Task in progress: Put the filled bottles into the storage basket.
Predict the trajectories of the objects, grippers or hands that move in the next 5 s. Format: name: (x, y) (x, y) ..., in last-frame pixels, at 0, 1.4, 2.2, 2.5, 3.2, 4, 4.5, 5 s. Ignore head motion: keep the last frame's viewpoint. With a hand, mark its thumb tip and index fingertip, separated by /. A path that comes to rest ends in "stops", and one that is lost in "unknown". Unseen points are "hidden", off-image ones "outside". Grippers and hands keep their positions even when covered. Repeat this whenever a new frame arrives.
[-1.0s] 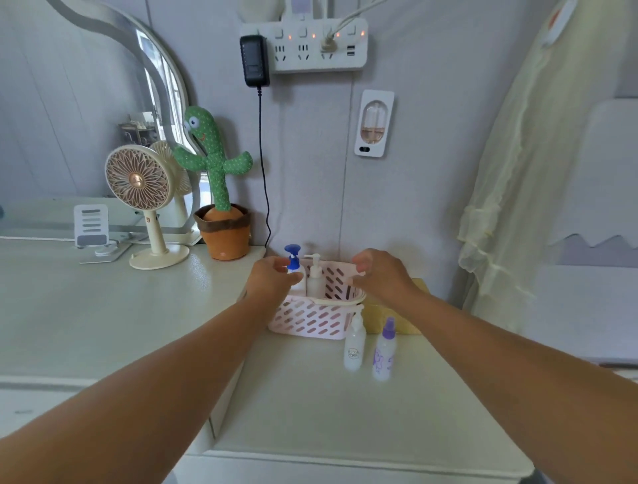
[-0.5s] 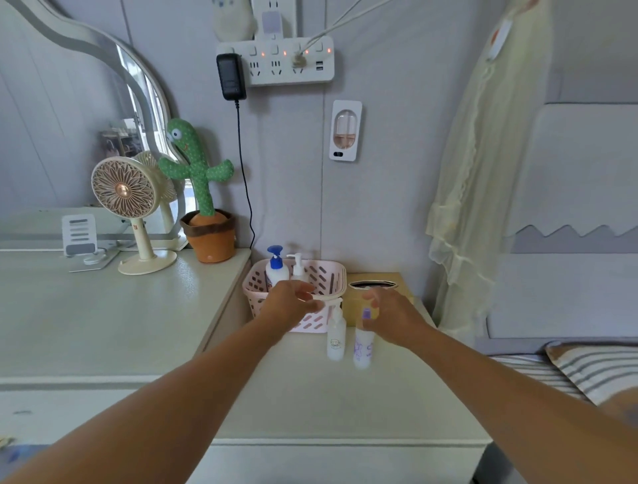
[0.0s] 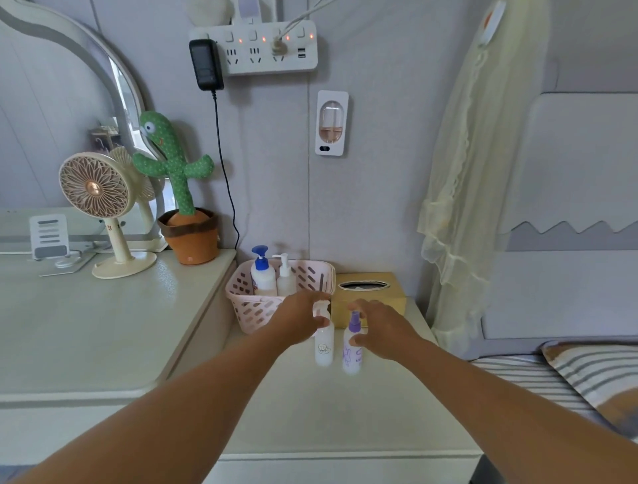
small white pump bottle: (324, 339) (310, 343) (286, 240) (293, 253) (301, 291) stops
spray bottle with purple cap: (353, 346) (343, 346) (316, 250) (315, 263) (317, 286) (315, 290) stops
left hand: (329, 318)/(329, 291) (310, 312)/(306, 302) (281, 215)/(281, 210) (289, 228)/(293, 224) (299, 275)/(303, 267) (296, 276)/(301, 258) (295, 278)/(301, 261) (294, 281)/(299, 263)
right hand: (348, 338)/(348, 305) (343, 330)/(347, 326) (320, 234)/(325, 231) (315, 246)/(321, 243) (314, 277)/(315, 273) (311, 281)/(312, 259) (317, 281)/(315, 280) (317, 282)/(314, 279)

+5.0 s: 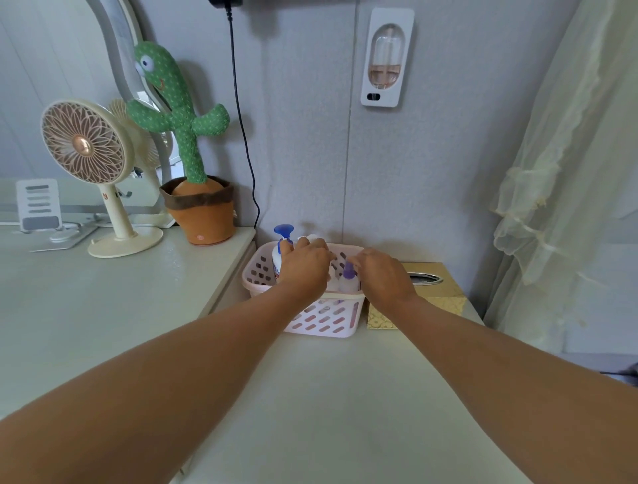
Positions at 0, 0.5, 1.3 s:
right hand: (355, 272)/(351, 269) (356, 269)/(349, 264) (357, 269)/(351, 250)

